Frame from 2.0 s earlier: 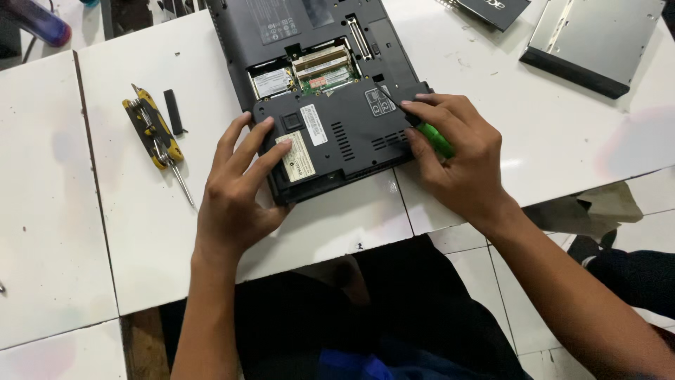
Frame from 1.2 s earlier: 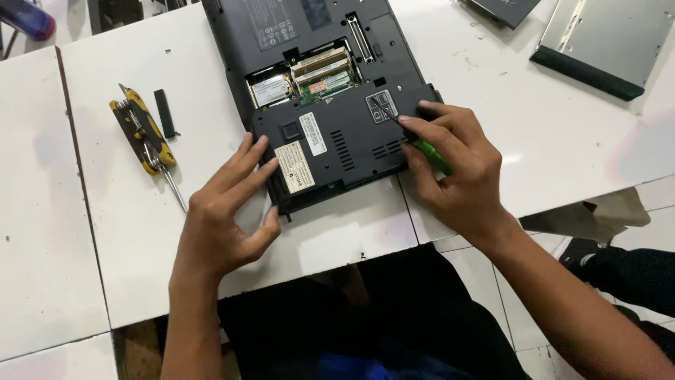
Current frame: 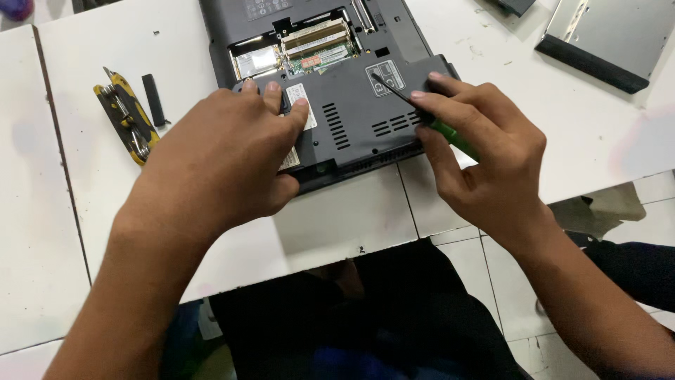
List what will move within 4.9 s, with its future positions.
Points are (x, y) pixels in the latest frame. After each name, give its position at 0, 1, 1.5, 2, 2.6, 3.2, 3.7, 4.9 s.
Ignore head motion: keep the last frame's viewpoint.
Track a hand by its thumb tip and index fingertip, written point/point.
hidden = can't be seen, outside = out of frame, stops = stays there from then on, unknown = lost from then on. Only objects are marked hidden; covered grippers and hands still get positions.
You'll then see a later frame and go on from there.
black Acer laptop: (316, 53) (309, 58) (303, 39) (285, 40) (282, 98) (338, 115) (340, 107) (340, 128)
green-handled screwdriver: (439, 127) (345, 208) (398, 212) (430, 214) (427, 179) (425, 150) (428, 102) (358, 129)
metal screwdriver shaft with black collar: (394, 90) (321, 216) (391, 231) hidden hidden hidden hidden (340, 128)
left hand: (268, 173)/(285, 118) (262, 193)/(293, 139) (207, 139)/(215, 78) (242, 156)/(222, 85) (270, 176)/(253, 157) (352, 264)/(341, 242) (309, 158)/(246, 61) (326, 147)/(231, 88)
right hand: (420, 123)/(420, 98) (322, 191)/(353, 183) (330, 188)/(380, 195) (337, 189)/(407, 217) (328, 219)/(365, 218) (397, 151)/(408, 152) (405, 106)/(415, 105) (374, 137)/(355, 119)

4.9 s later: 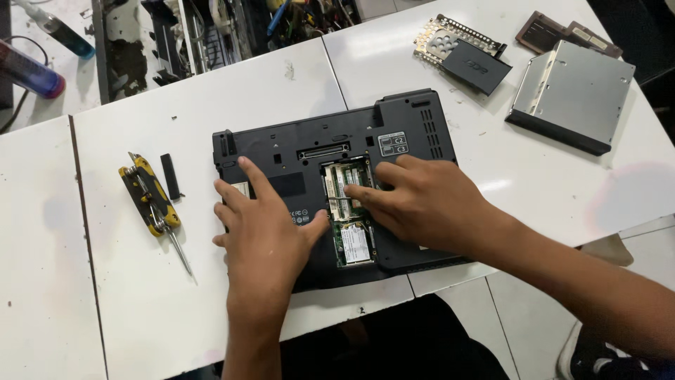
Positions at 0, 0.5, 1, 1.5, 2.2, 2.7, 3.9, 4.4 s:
black Acer laptop: (337, 195) (331, 190) (331, 190) (331, 190) (331, 190) (331, 190) (324, 179) (324, 176)
green-handled screwdriver: (353, 198) (359, 197) (366, 195) (355, 183) (361, 174) (362, 175) (412, 150) (412, 183)
metal screwdriver shaft with black collar: (337, 198) (342, 196) (348, 192) (335, 183) (334, 175) (333, 177) (363, 147) (370, 185)
left hand: (325, 211)/(239, 162) (331, 211)/(299, 139) (327, 215)/(304, 137) (320, 291)/(318, 233) (315, 281)/(308, 225) (324, 284)/(307, 222) (318, 260)/(338, 228) (320, 258)/(336, 227)
right hand: (368, 205)/(350, 190) (368, 202)/(362, 192) (377, 201)/(360, 185) (357, 190)/(348, 176) (349, 177)/(344, 169) (347, 180)/(343, 170) (379, 161)/(371, 144) (382, 206)/(401, 183)

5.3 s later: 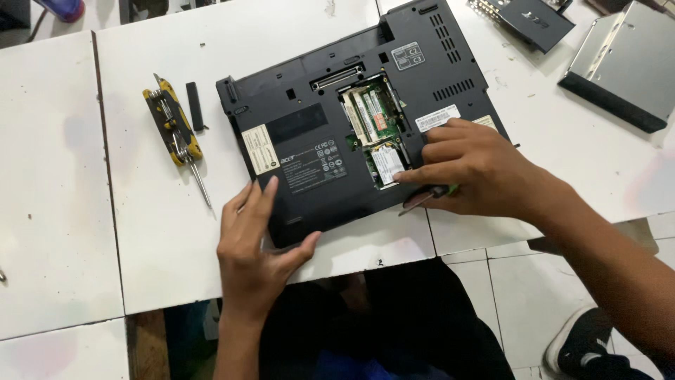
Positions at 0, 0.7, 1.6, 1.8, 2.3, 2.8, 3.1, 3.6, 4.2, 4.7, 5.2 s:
black Acer laptop: (361, 125) (373, 126) (378, 126) (378, 128) (381, 127) (381, 128) (377, 126) (367, 114) (372, 107) (380, 102) (380, 102)
green-handled screwdriver: (438, 192) (416, 139) (416, 147) (424, 153) (419, 154) (417, 156) (416, 146) (409, 118) (439, 70) (441, 58) (446, 58)
metal screwdriver shaft with black collar: (416, 205) (383, 128) (391, 139) (397, 146) (390, 147) (386, 151) (384, 142) (377, 122) (408, 62) (412, 44) (411, 43)
left hand: (314, 231)/(273, 181) (292, 225)/(255, 183) (243, 180)/(240, 146) (260, 182)/(242, 148) (256, 150)/(234, 128) (259, 153)/(236, 128) (289, 201)/(225, 144) (341, 234)/(351, 174) (352, 219)/(345, 155) (372, 215)/(352, 153) (376, 213)/(353, 153)
right hand: (409, 205)/(400, 183) (374, 171)/(398, 147) (376, 169)/(399, 145) (382, 167)/(400, 150) (381, 167)/(398, 148) (381, 167)/(398, 149) (383, 156)/(402, 143) (373, 136)/(394, 125) (418, 67)/(410, 83) (421, 52)/(412, 69) (423, 49)/(427, 75)

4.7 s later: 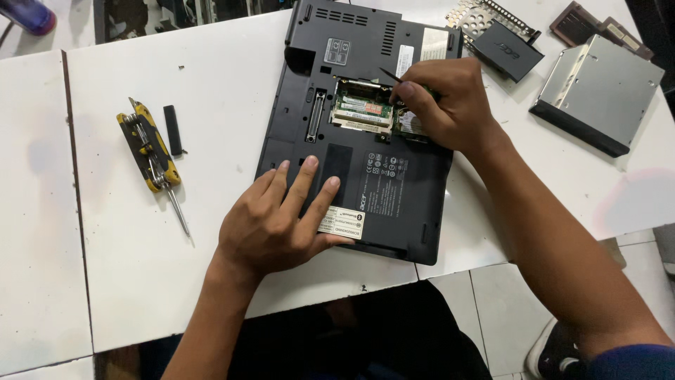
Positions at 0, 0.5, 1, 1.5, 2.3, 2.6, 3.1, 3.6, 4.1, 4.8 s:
green-handled screwdriver: (420, 90) (425, 90) (419, 104) (303, 230) (295, 231) (309, 222) (316, 230) (334, 224) (373, 219) (372, 243)
metal screwdriver shaft with black collar: (391, 76) (390, 74) (393, 87) (269, 236) (260, 240) (276, 223) (278, 237) (302, 231) (342, 232) (354, 239)
left hand: (355, 244)/(334, 182) (359, 242)/(335, 181) (319, 233)/(294, 155) (305, 250)/(251, 160) (301, 254)/(251, 158) (304, 258)/(255, 157) (305, 255)/(259, 161) (308, 248)/(275, 175) (321, 241)/(292, 203) (312, 240)/(295, 218)
right hand: (400, 85)/(392, 98) (402, 82)/(407, 104) (378, 122)/(420, 119) (310, 240)/(310, 210) (321, 224)/(313, 216) (345, 221)/(328, 209) (342, 226)/(339, 218) (332, 227)/(345, 214) (347, 228)/(381, 212) (373, 248)/(380, 239)

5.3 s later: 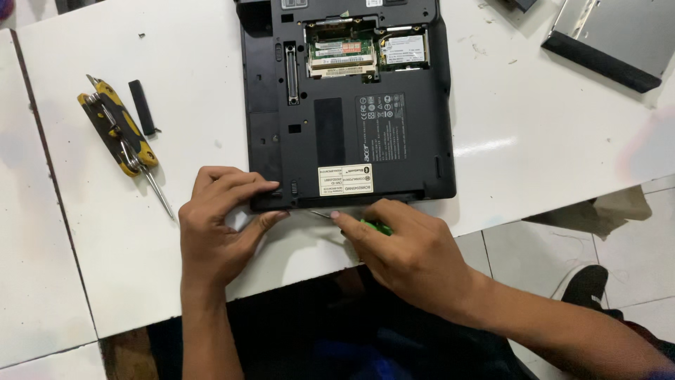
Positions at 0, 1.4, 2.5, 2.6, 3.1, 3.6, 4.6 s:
black Acer laptop: (344, 84) (354, 88) (345, 56) stops
green-handled screwdriver: (371, 226) (400, 259) (405, 225) (395, 136) (352, 59) (385, 44) (373, 63)
metal screwdriver shaft with black collar: (322, 214) (358, 234) (344, 206) (332, 112) (312, 43) (228, 23) (299, 90)
left hand: (288, 210)/(273, 183) (300, 215)/(282, 197) (371, 215)/(379, 208) (351, 128)/(358, 108) (353, 84)/(351, 40) (254, 48)/(264, 26) (337, 90)/(318, 61)
right hand: (355, 230)/(334, 214) (379, 257)/(381, 242) (385, 237)/(397, 208) (366, 145)/(378, 114) (351, 60)/(362, 50) (348, 60)/(359, 38) (351, 84)/(345, 67)

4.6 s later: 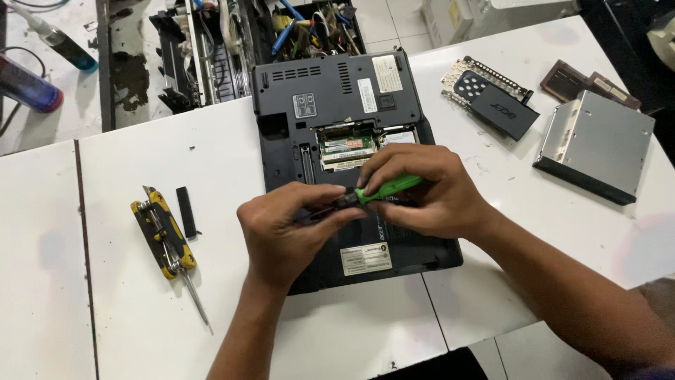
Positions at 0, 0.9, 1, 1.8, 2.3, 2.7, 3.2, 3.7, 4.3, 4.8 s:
green-handled screwdriver: (385, 190) (400, 272) (396, 271) (351, 269) (354, 275) (357, 280) hidden hidden (383, 272) (378, 274)
metal screwdriver shaft with black collar: (325, 209) (376, 274) (374, 274) hidden hidden hidden hidden hidden hidden hidden
left hand: (354, 207)/(341, 187) (379, 289)/(374, 273) (375, 286)/(371, 274) (364, 293)/(361, 275) (350, 280)/(349, 280) (358, 304)/(360, 280) (354, 276)/(364, 272) (329, 277)/(317, 274) (368, 284)/(360, 276) (334, 283)/(356, 284)
right hand: (368, 204)/(364, 194) (392, 286)/(378, 274) (389, 284)/(372, 272) (403, 279)/(381, 293) (382, 273)/(340, 278) (398, 279)/(384, 281) (369, 278)/(379, 280) (393, 281)/(373, 292) (392, 293)/(365, 256) (392, 284)/(380, 292)

